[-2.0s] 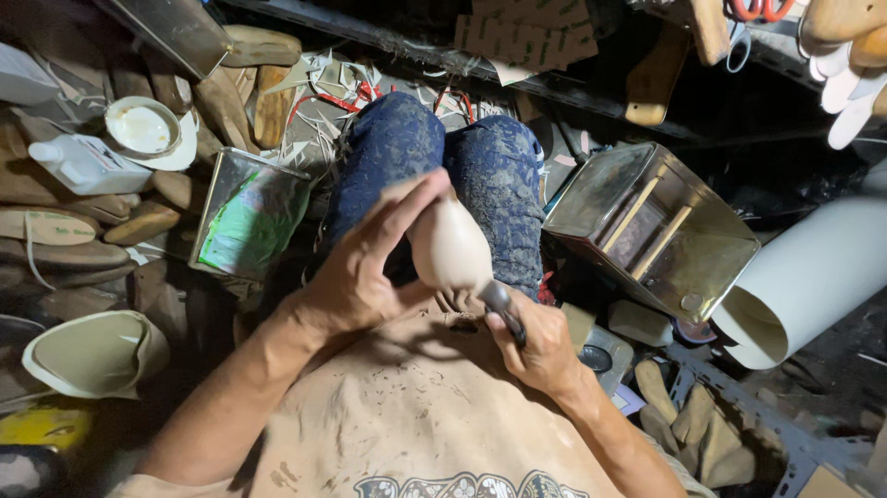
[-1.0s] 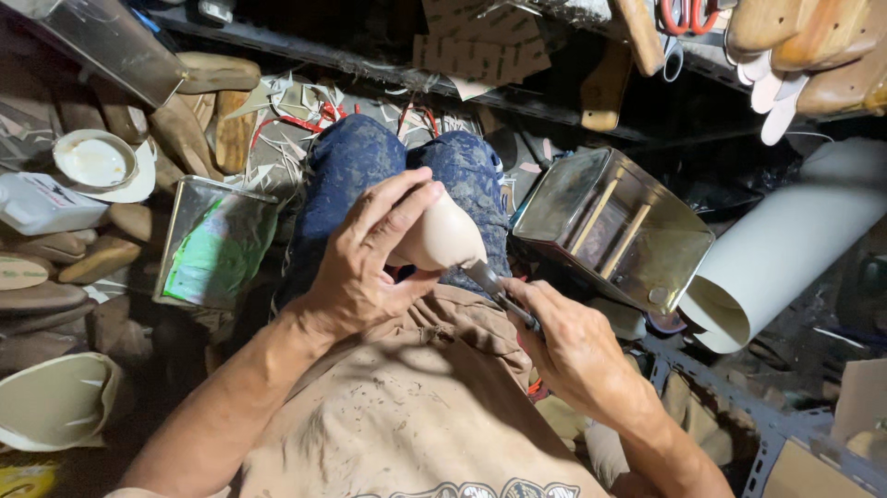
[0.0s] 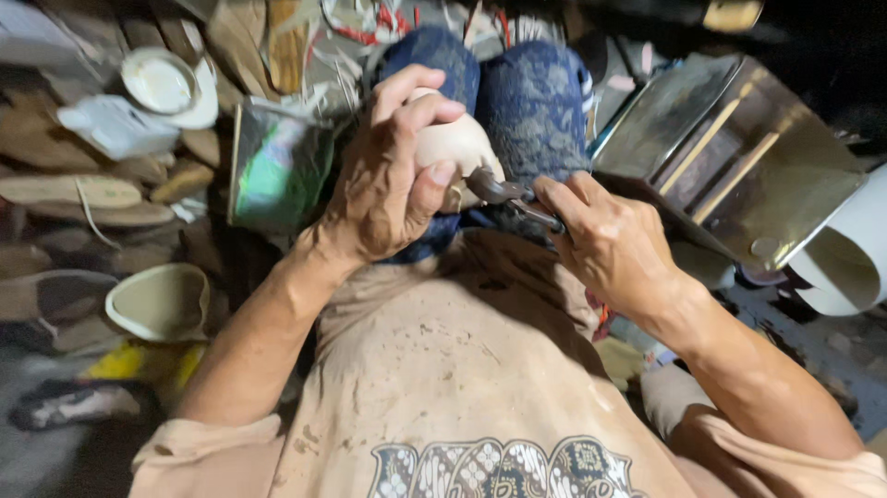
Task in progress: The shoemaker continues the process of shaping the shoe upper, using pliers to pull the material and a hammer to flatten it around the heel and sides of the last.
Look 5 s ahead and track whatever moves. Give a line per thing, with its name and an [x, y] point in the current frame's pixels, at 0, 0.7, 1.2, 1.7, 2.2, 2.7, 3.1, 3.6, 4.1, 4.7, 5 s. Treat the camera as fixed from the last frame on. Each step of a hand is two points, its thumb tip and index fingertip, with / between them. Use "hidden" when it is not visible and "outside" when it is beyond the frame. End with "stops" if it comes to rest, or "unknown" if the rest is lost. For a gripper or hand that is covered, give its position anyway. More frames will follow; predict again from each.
beige shoe upper on wooden last: [446, 149] [456, 174] [457, 179] [455, 181] [429, 171] [441, 171] [446, 165] [452, 169] [433, 169] [419, 158] [419, 165]
metal lasting pliers: [516, 202] [517, 213] [500, 245] [500, 226] [463, 240] [467, 218] [498, 227] [477, 247] [473, 228] [444, 214] [470, 237]
left hand: [449, 182]/[458, 118] [455, 198]/[464, 141] [462, 215]/[471, 155] [444, 208]/[450, 158] [422, 201]/[431, 154] [403, 189]/[404, 140] [430, 213]/[430, 159] [421, 209]/[423, 159] [410, 211]/[416, 160] [370, 205]/[370, 158] [395, 219]/[392, 168]
right hand: [570, 240]/[543, 198] [548, 246]/[544, 228] [538, 281]/[531, 246] [519, 260]/[513, 223] [506, 272]/[493, 234] [471, 265]/[439, 237] [523, 267]/[520, 249] [491, 274]/[469, 224] [499, 253]/[487, 222] [454, 262]/[453, 245] [501, 269]/[486, 243]

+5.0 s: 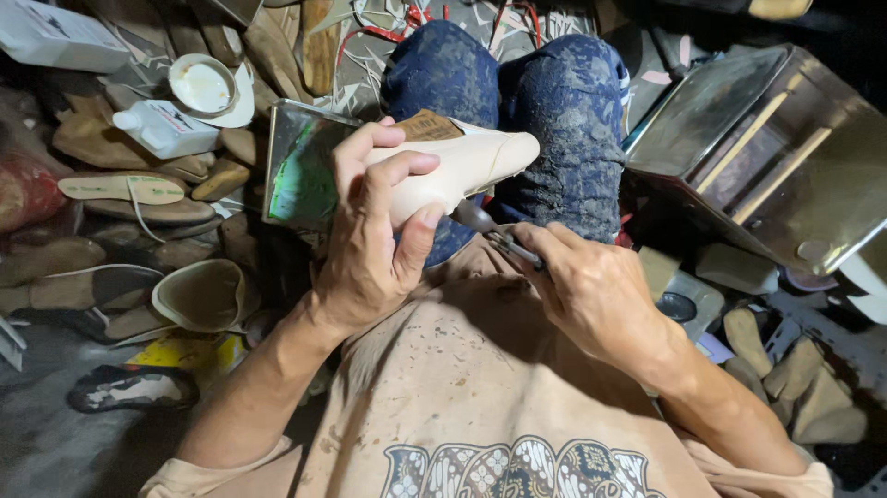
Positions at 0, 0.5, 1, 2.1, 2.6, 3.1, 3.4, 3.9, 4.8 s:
beige shoe upper on wooden last: [450, 163] [456, 162] [453, 170] [453, 164] [534, 144] [526, 139] [524, 138] [509, 140] [494, 143]
metal lasting pliers: [499, 235] [488, 231] [486, 250] [467, 238] [612, 248] stops
cobbler's hammer with wooden handle: hidden hidden hidden hidden outside outside [546, 179] [521, 170] [552, 180]
left hand: [427, 217]/[424, 166] [419, 212]/[414, 167] [440, 230]/[436, 180] [423, 213]/[410, 169] [465, 136]/[459, 113] [475, 130]/[470, 97] [412, 155]/[475, 117] [389, 149]/[470, 117] [390, 144]/[463, 106]
right hand: [531, 268]/[515, 241] [497, 269]/[502, 264] [515, 288]/[511, 249] [488, 259]/[497, 257] outside outside [600, 157]/[569, 190] [535, 186]/[520, 195] [513, 196]/[524, 201]

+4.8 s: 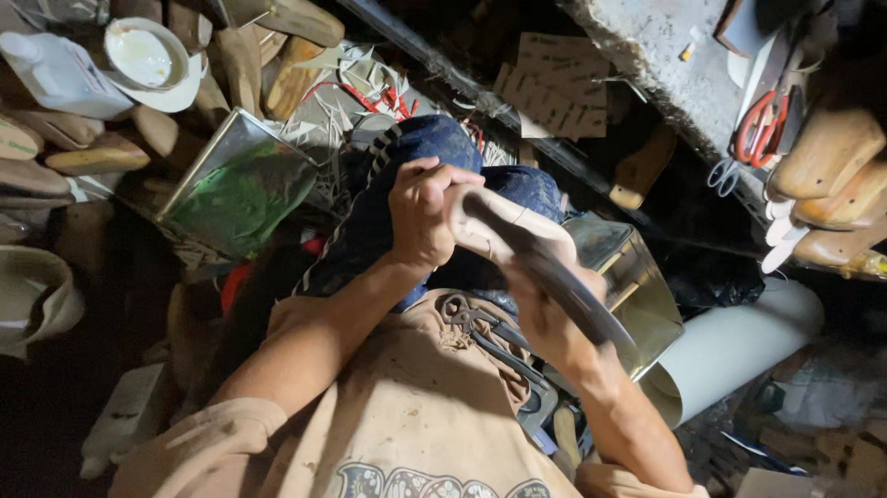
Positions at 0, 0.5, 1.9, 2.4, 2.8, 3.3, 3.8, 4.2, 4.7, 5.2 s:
beige shoe upper on wooden last: [506, 230] [496, 234] [549, 244] [534, 248] [528, 257] [552, 242] [539, 232] [542, 228] [576, 221] [517, 244]
cobbler's hammer with wooden handle: [543, 271] [569, 227] [643, 309] [641, 302] [672, 277] [694, 292] [651, 270] [682, 263] [630, 255] [688, 306]
left hand: [429, 203]/[477, 192] [454, 182]/[465, 194] [585, 276]/[590, 192] [566, 285]/[588, 212] [555, 290]/[583, 225] [587, 272]/[580, 203] [575, 266]/[562, 178] [564, 262]/[554, 172] [581, 252]/[568, 170] [544, 278]/[536, 217]
right hand: [510, 275]/[514, 281] [551, 249]/[529, 263] [648, 328]/[607, 300] [625, 308]/[619, 296] [647, 282]/[640, 310] [663, 302]/[657, 302] [633, 280]/[624, 290] [642, 268]/[634, 302] [610, 259]/[604, 285] [660, 323]/[644, 330]

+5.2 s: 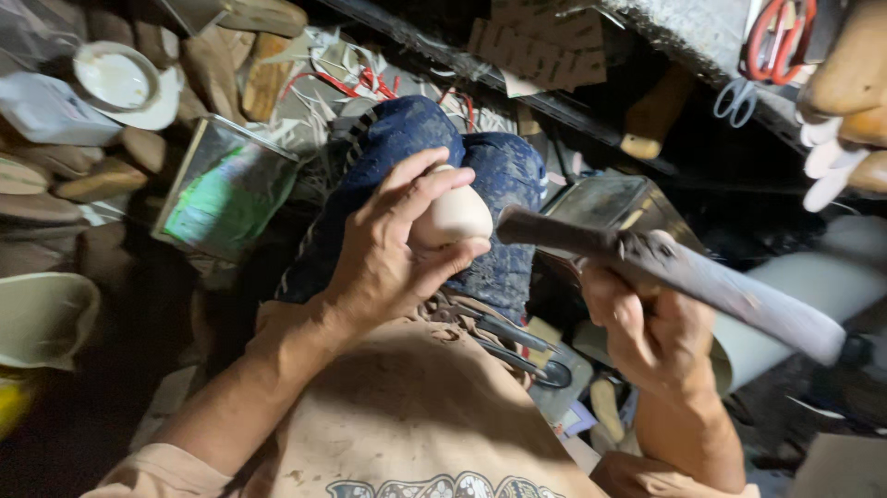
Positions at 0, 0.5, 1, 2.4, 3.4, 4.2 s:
beige shoe upper on wooden last: [450, 219] [454, 214] [421, 212] [427, 195] [420, 195] [423, 276]
cobbler's hammer with wooden handle: [651, 270] [507, 294] [561, 245] [569, 227] [542, 240] [643, 267]
left hand: [487, 254]/[466, 185] [464, 240]/[468, 181] [457, 245]/[438, 179] [427, 203]/[408, 127] [445, 214]/[402, 130] [404, 228]/[424, 166]
right hand: [614, 293]/[607, 301] [504, 291]/[512, 279] [537, 266]/[545, 260] [533, 232]/[524, 278] [468, 225]/[473, 238] [624, 287]/[593, 294]

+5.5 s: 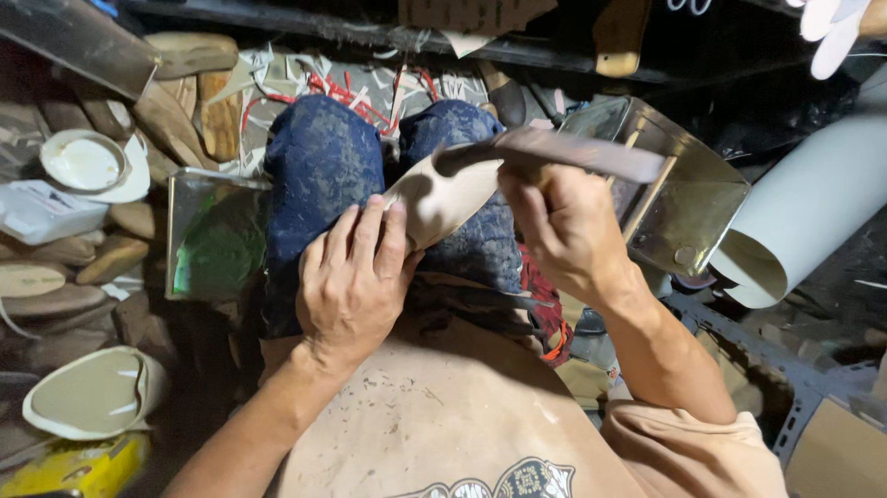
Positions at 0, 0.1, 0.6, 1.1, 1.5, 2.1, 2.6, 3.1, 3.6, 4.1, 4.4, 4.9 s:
beige shoe upper on wooden last: [430, 205] [423, 208] [430, 200] [429, 202] [424, 201] [425, 195] [427, 197] [426, 201] [397, 216] [396, 208] [375, 216] [297, 282]
cobbler's hammer with wooden handle: [547, 156] [506, 165] [519, 230] [537, 267] [581, 209] [566, 147] [511, 232] [579, 247] [595, 129] outside outside outside
left hand: [426, 258]/[399, 219] [426, 260]/[397, 219] [417, 246]/[389, 206] [407, 244]/[380, 203] [414, 249]/[380, 207] [407, 240]/[376, 202] [407, 242]/[377, 201] [405, 242]/[377, 202] [395, 286]/[348, 229] [362, 286]/[306, 229] [340, 288]/[291, 215] [165, 261]/[284, 200]
right hand: [506, 197]/[519, 221] [495, 190]/[499, 201] [493, 248]/[494, 245] [507, 278]/[508, 262] [549, 223]/[539, 238] [535, 170]/[550, 209] [484, 251]/[493, 239] [539, 256]/[533, 269] [577, 141]/[581, 121] outside [492, 164]/[474, 157] [431, 246]/[425, 228]

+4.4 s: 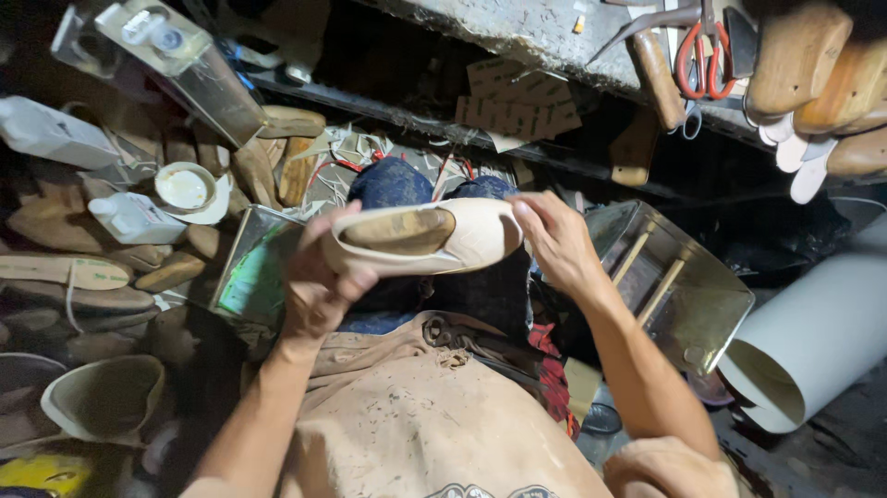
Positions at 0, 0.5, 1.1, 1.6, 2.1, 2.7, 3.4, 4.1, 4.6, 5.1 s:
beige shoe upper on wooden last: [423, 238] [353, 276] [351, 269] [337, 244] [350, 247] [457, 282] [456, 259] [453, 263] [453, 267] [363, 279]
cobbler's hammer with wooden handle: [654, 62] [654, 62] [654, 62] [654, 62] [654, 62] [660, 71] [585, 204] [569, 238] [549, 252] [655, 42]
left hand: [385, 285]/[361, 224] [265, 237]/[362, 209] [258, 234]/[353, 203] [256, 213]/[333, 190] [272, 219]/[317, 190] [450, 297]/[458, 262] [457, 274]/[464, 251] [460, 275]/[463, 254] [467, 282]/[472, 251] [325, 195]/[364, 199]
right hand: [520, 214]/[505, 211] [458, 283]/[456, 266] [462, 277]/[460, 264] [463, 276]/[459, 264] [426, 355]/[431, 273] [635, 96]/[663, 65] [562, 208]/[543, 229] [542, 241]/[531, 266] [514, 256]/[513, 253] [634, 69]/[644, 61]

